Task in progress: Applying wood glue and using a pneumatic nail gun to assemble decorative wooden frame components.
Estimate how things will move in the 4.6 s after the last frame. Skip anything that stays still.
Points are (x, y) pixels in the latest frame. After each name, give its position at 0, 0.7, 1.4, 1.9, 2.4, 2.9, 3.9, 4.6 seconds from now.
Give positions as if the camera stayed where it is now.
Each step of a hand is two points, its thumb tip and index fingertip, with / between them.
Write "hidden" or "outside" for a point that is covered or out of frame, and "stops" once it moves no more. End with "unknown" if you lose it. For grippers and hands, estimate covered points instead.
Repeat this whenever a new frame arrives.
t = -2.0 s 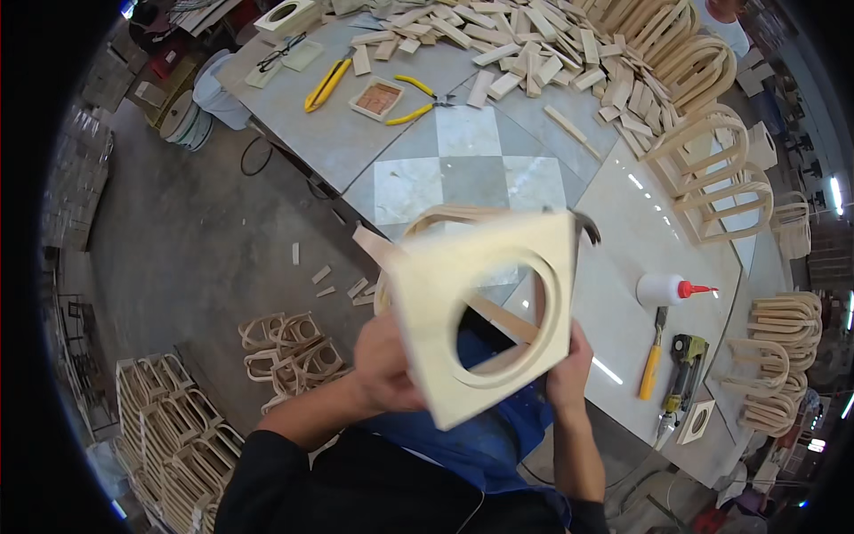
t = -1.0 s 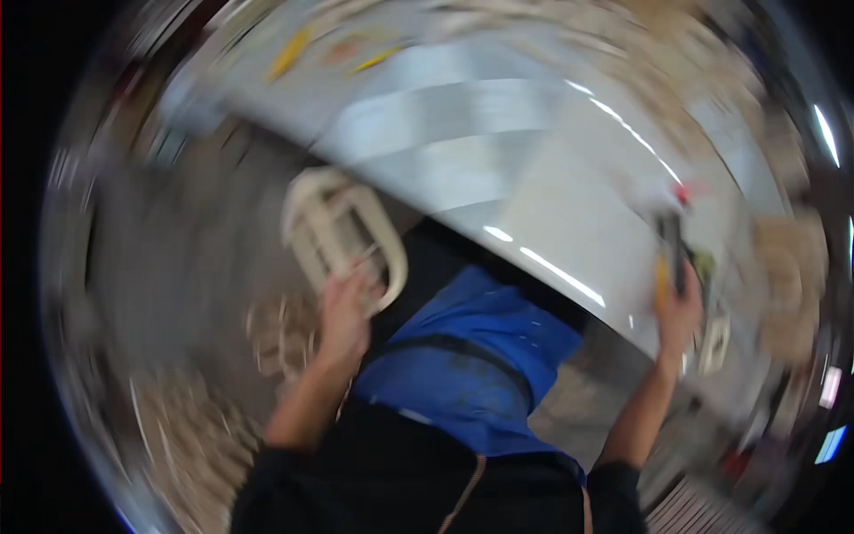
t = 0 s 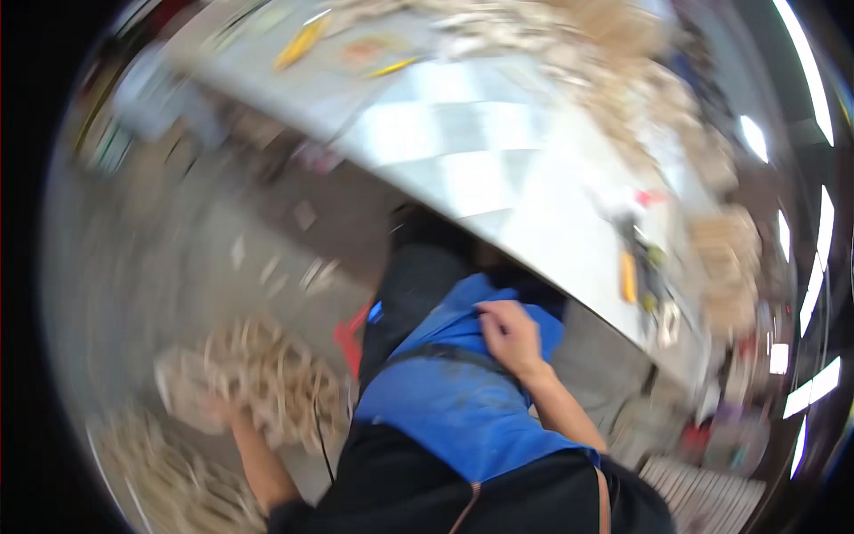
arched wooden lantern frame: (671, 144) (671, 144) (673, 144) (645, 132) (544, 112) (550, 148) (641, 210) (641, 211)
white glue bottle with red nozzle: (622, 203) (622, 203) (622, 203) (622, 203) (622, 203) (653, 202) (737, 237) (735, 238)
left hand: (233, 381)/(216, 378) (240, 256)/(224, 245) (347, 233)/(340, 210) (700, 182)/(657, 132) (608, 170)/(578, 78) (592, 197)/(543, 95) (630, 265)/(645, 161) (630, 266)/(648, 164)
right hand: (483, 322)/(477, 310) (680, 212)/(675, 209) (685, 163)/(682, 167) (696, 207)/(685, 192) (623, 224)/(596, 199) (663, 206)/(637, 190) (733, 278)/(728, 208) (735, 272)/(732, 212)

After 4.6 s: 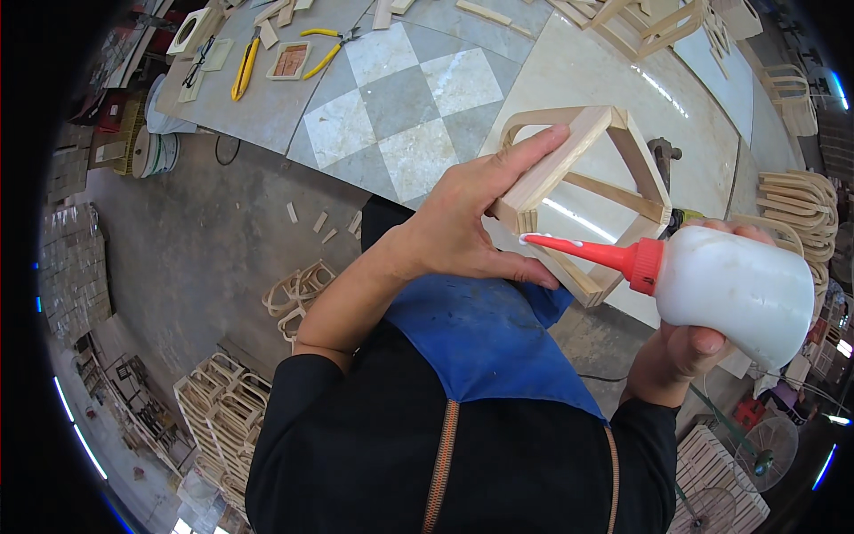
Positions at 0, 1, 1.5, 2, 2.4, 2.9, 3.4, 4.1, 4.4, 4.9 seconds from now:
arched wooden lantern frame: (582, 200) (588, 212) (593, 216) (585, 212) (572, 201) (556, 188) (555, 182) (563, 177) (578, 187) (605, 210)
white glue bottle with red nozzle: (721, 287) (740, 261) (759, 230) (760, 238) (759, 266) (753, 283) (740, 307) (715, 335) (713, 333) (712, 319)
left hand: (545, 281)/(566, 137) (541, 289)/(568, 154) (531, 296)/(554, 161) (528, 292)/(544, 147) (522, 284)/(522, 122) (519, 277)/(499, 107) (522, 271)/(499, 102) (528, 260)/(509, 98) (529, 269)/(523, 112) (549, 274)/(553, 126)
right hand: (682, 358)/(747, 223) (720, 304)/(782, 225) (748, 259)/(781, 215) (755, 260)/(784, 227) (755, 285)/(781, 255) (752, 302)/(775, 274) (733, 328)/(768, 292) (698, 375)/(753, 292) (693, 373)/(745, 286) (691, 367)/(738, 266)

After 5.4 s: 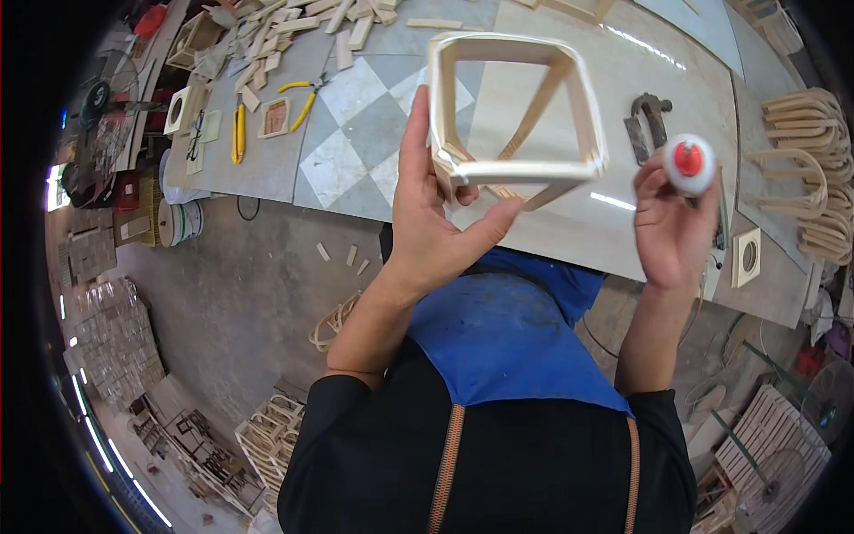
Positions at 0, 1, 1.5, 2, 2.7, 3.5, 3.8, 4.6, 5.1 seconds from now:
arched wooden lantern frame: (514, 117) (460, 115) (477, 120) (486, 117) (485, 132) (473, 131) (461, 121) (454, 149) (488, 146)
white glue bottle with red nozzle: (690, 164) (616, 135) stops
left hand: (517, 216)/(442, 103) (469, 187)/(484, 148) (511, 204)/(512, 169) (503, 211)/(512, 173) (425, 212)/(460, 196) (402, 205)/(439, 188) (364, 191)/(407, 177) (395, 215)/(399, 169) (466, 220)/(431, 156)
right hand: (716, 173)/(677, 146) (505, 254)/(528, 143) (549, 316)/(596, 187) (574, 233)/(617, 130) (590, 200)/(592, 97) (570, 198)/(556, 152) (597, 213)/(598, 197) (734, 269)/(735, 268) (741, 271)/(747, 262)

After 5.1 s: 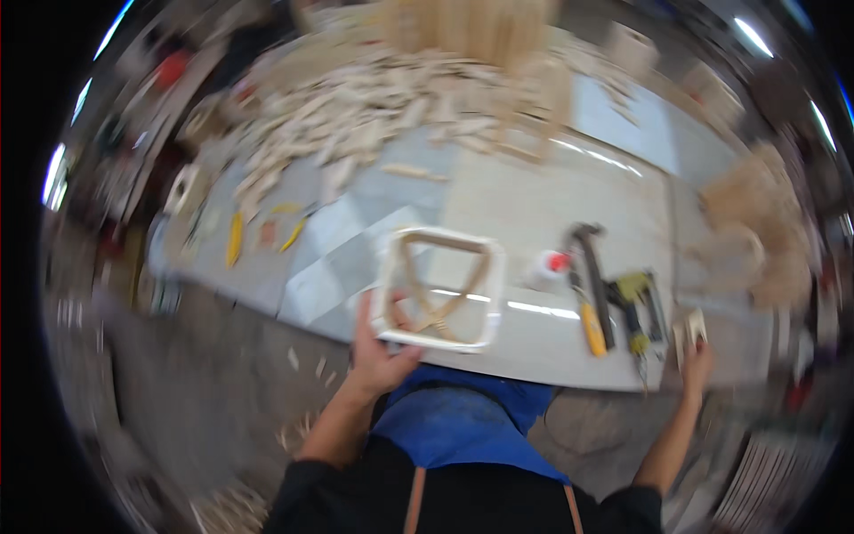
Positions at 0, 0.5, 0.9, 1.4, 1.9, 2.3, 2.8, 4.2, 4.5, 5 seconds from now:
arched wooden lantern frame: (439, 290) (448, 292) (461, 289) (449, 292) (452, 285) (462, 295) (464, 297) (463, 288) stops
square wooden plate with round hole: (690, 336) (692, 336) (692, 344) (690, 336) (551, 292) (424, 304) (436, 303) (455, 312) (443, 307) (429, 304)
left hand: (421, 346)/(396, 295) (451, 348)/(422, 292) (457, 351)/(432, 296) (442, 359)/(416, 289) (458, 371)/(404, 281) (464, 378)/(399, 287) (465, 381)/(399, 281) (437, 324)/(387, 260) (436, 325)/(388, 263) (435, 330)/(387, 271)
right hand: (690, 351)/(696, 342) (693, 339)/(699, 329) (692, 343)/(695, 329) (691, 334)/(694, 328) (569, 362)/(564, 333) (467, 365)/(446, 340) (465, 372)/(453, 335) (492, 327)/(521, 285) stops

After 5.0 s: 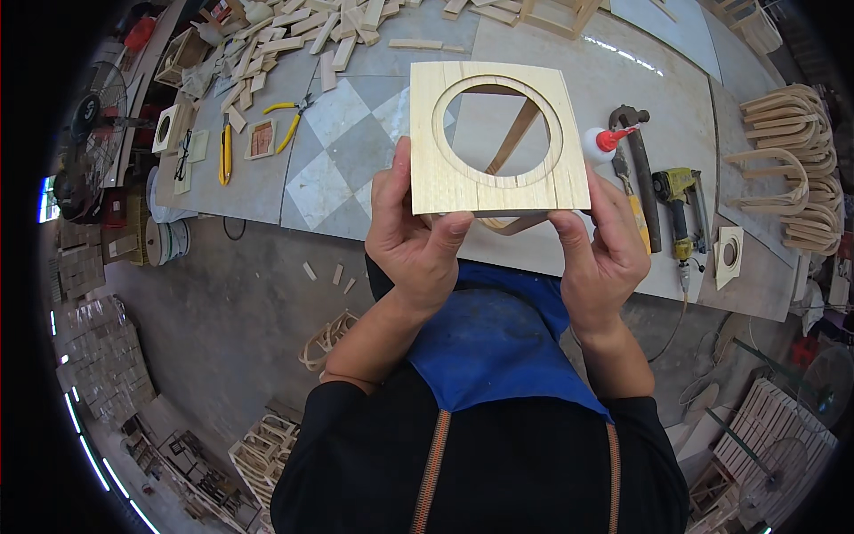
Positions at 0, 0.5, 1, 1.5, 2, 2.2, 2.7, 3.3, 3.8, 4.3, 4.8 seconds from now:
arched wooden lantern frame: (502, 160) (499, 163) (498, 168) (455, 207) (462, 214) (459, 215) (462, 207) (473, 216) (473, 216) (484, 213) (482, 207)
square wooden plate with round hole: (496, 135) (489, 143) (489, 150) (448, 199) (453, 213) (451, 215) (459, 218) (452, 257) (452, 264) (463, 255) (456, 254)
left hand: (469, 217)/(399, 142) (458, 227)/(390, 154) (448, 232)/(385, 159) (398, 274)/(361, 154) (378, 285)/(370, 165) (371, 287)/(372, 169) (383, 300)/(386, 168) (356, 342)/(379, 215) (364, 339)/(376, 224) (379, 327)/(388, 209) (356, 327)/(378, 214)
right hand: (545, 215)/(575, 165) (536, 223)/(573, 171) (532, 229)/(563, 186) (551, 236)/(573, 170) (537, 243)/(540, 162) (537, 244)/(539, 172) (536, 242)/(539, 179) (530, 301)/(534, 237) (531, 308)/(534, 247) (537, 298)/(541, 237) (534, 298)/(544, 236)

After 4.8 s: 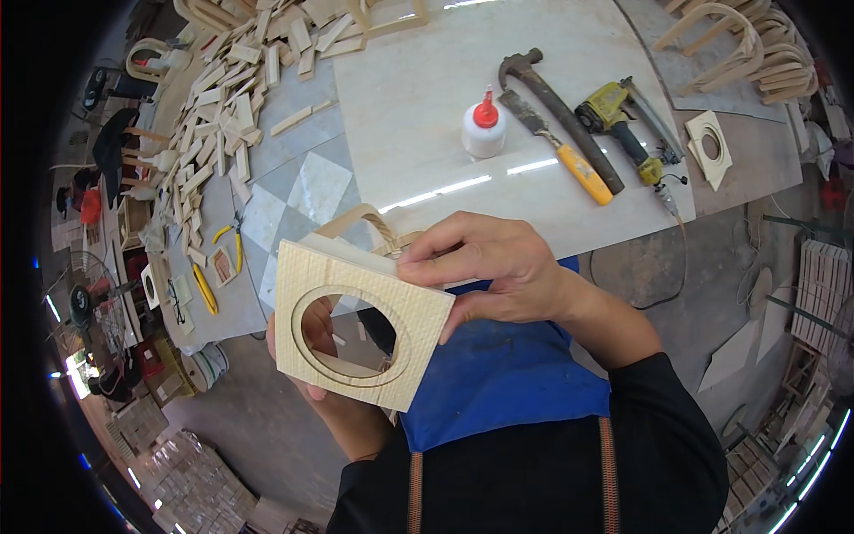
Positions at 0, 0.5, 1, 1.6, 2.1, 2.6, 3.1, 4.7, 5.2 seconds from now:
arched wooden lantern frame: (363, 274) (357, 274) (364, 267) (353, 273) (344, 284) (345, 284) (356, 288) hidden (338, 260)
square wooden plate with round hole: (358, 328) (353, 302) (367, 265) (382, 272) (364, 278) (365, 276) (361, 269) hidden (352, 238)
green pneumatic nail gun: (623, 124) (623, 124) (635, 109) (680, 230) (554, 282) (476, 330) (518, 242) (487, 229) (484, 237)
left hand: (315, 413)/(302, 311) (319, 398)/(305, 285) (391, 348)/(303, 259) (423, 348)/(337, 256) (418, 349)/(326, 263) (418, 349)/(331, 266) (371, 329)/(313, 227) unknown
right hand: (446, 339)/(412, 284) (582, 166)/(588, 132) (644, 133)/(649, 109) (693, 311)/(664, 162) (602, 394)/(534, 255) (524, 394)/(422, 281) (561, 344)/(512, 258) (525, 346)/(479, 235) (557, 360)/(467, 282)

